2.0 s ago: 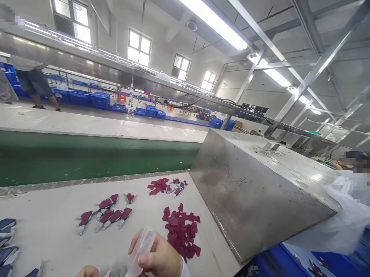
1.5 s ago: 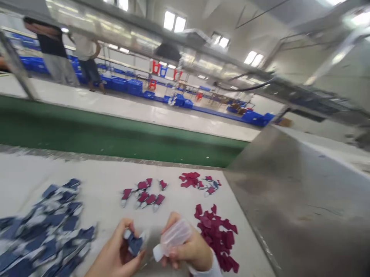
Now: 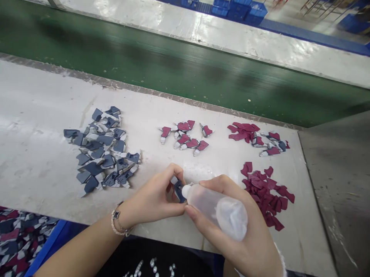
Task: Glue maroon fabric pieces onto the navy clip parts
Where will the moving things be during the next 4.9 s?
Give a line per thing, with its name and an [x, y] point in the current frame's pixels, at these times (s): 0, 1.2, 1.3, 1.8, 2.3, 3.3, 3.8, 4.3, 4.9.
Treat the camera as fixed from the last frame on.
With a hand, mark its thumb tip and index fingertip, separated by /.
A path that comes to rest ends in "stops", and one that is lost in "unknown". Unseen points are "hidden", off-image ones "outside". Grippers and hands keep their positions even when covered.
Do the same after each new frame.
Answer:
clear plastic glue bottle: [215, 208] [220, 219] [220, 221] [218, 219] [219, 222] [231, 202] [215, 213] [186, 180] [186, 180]
navy and gray clip part: [179, 190] [178, 187] [178, 187] [177, 186] [180, 189] [170, 178] hidden hidden [184, 221]
left hand: [187, 206]/[182, 185] [182, 200]/[179, 181] [182, 199]/[178, 181] [183, 198]/[178, 182] [184, 199]/[179, 183] [185, 189]/[179, 179] outside/[294, 255] unknown
right hand: [188, 203]/[198, 201] [189, 217]/[204, 218] [189, 218]/[205, 220] [189, 216]/[204, 217] [192, 215]/[206, 221] [212, 227]/[219, 190] [273, 228]/[245, 215] [238, 189]/[241, 180] [238, 215]/[234, 207]

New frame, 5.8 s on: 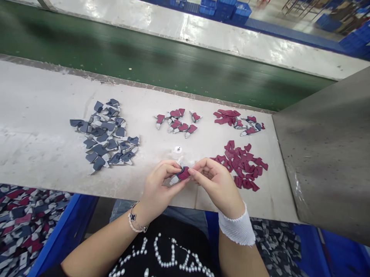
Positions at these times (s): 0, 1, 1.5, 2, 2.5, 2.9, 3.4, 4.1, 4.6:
navy and gray clip part: [180, 175] [185, 186] [189, 188] [187, 195] [187, 194] [188, 197] [186, 193] [183, 197] [203, 189]
maroon fabric piece: [184, 175] [186, 191] [187, 194] [187, 202] [187, 201] [186, 200] [186, 200] [195, 197] [204, 194]
left hand: [186, 180]/[181, 174] [186, 196]/[184, 192] [184, 198]/[183, 189] [187, 202]/[183, 200] [191, 202]/[190, 199] [195, 204]/[187, 207] [190, 200]/[188, 198] [188, 208]/[184, 208] [179, 206]/[180, 186]
right hand: [187, 169]/[191, 173] [190, 181]/[187, 184] [193, 195]/[182, 186] [192, 201]/[190, 204] [193, 198]/[193, 203] [186, 199]/[198, 207] [187, 201]/[182, 193] [193, 206]/[180, 200] [210, 192]/[197, 179]

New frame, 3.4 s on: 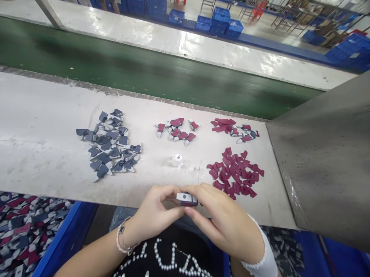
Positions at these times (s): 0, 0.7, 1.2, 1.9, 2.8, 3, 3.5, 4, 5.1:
clear plastic glue bottle: [178, 160] [178, 160] [178, 160] [177, 156] [221, 171] [217, 173] [211, 184] [204, 187] [204, 187]
navy and gray clip part: [186, 199] [184, 202] [202, 194] hidden [170, 145] stops
maroon fabric piece: [187, 205] [196, 202] [203, 199] hidden [171, 144] stops
navy and gray clip part: [136, 148] [136, 148] [136, 148] [141, 137] [169, 178] [174, 182] [172, 185] stops
left hand: [190, 205]/[188, 203] [189, 213]/[185, 213] [180, 211]/[181, 192] [142, 143]/[141, 135] [170, 169]/[173, 162] [182, 194]/[181, 166] [183, 194]/[170, 179] [178, 196]/[172, 180] [178, 193]/[175, 179]
right hand: [187, 206]/[183, 198] [193, 210]/[181, 205] [209, 197]/[197, 185] [173, 165]/[174, 154] [214, 187]/[206, 170] [203, 190]/[203, 169] [186, 196]/[200, 187] [180, 197]/[193, 189] [182, 197]/[193, 191]

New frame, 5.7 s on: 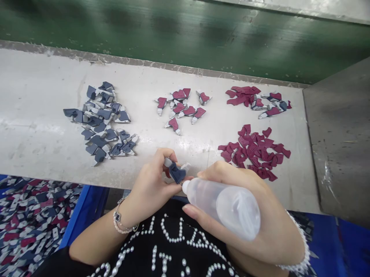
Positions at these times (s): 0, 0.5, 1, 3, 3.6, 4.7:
clear plastic glue bottle: [223, 205] [228, 202] [232, 196] [182, 151] stops
navy and gray clip part: [176, 172] [176, 171] [177, 172] [135, 266] [173, 178] [181, 175]
maroon fabric piece: hidden hidden hidden [223, 148] hidden [186, 179]
right hand: [186, 204]/[200, 196] [192, 200]/[200, 192] [196, 190]/[205, 184] [217, 159]/[217, 149] [223, 170]/[219, 176] [189, 175]/[192, 179]

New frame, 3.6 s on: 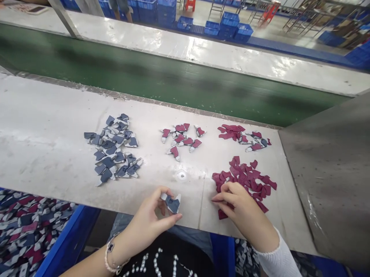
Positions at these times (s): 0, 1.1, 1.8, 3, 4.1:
navy and gray clip part: [172, 203] [180, 200] [181, 205] [180, 212] [182, 217]
maroon fabric piece: hidden [184, 204] [185, 209] hidden [182, 223]
left hand: [180, 214]/[172, 199] [183, 208]/[181, 202] [188, 216]/[184, 207] [184, 219]/[179, 217] [187, 244]/[181, 231]
right hand: [218, 199]/[214, 204] [187, 200]/[190, 204] [188, 199]/[184, 205] [192, 217]/[179, 218] [183, 226]/[183, 235]

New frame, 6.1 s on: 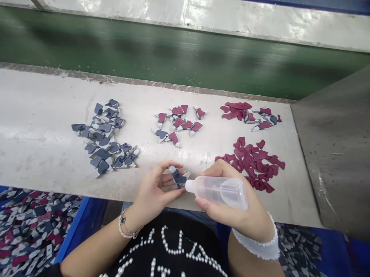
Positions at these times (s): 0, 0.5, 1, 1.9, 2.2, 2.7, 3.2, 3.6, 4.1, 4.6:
clear plastic glue bottle: [219, 191] [211, 192] [207, 198] [212, 197] [211, 199] [213, 208] [214, 209] [220, 208] [222, 206] [224, 205]
left hand: [187, 190]/[180, 167] [187, 193]/[181, 172] [188, 196]/[181, 173] [188, 196]/[182, 171] [187, 197]/[181, 171] [185, 194]/[180, 170] [185, 194]/[181, 170] [186, 192]/[179, 169] [187, 193]/[180, 170] [188, 194]/[181, 172]
right hand: [196, 198]/[208, 188] [188, 195]/[200, 191] [185, 199]/[191, 192] [187, 197]/[194, 190] [186, 200]/[195, 193] [188, 207]/[195, 202] [188, 211]/[196, 203] [196, 204]/[202, 200] [197, 203]/[202, 198] [199, 204]/[208, 197]

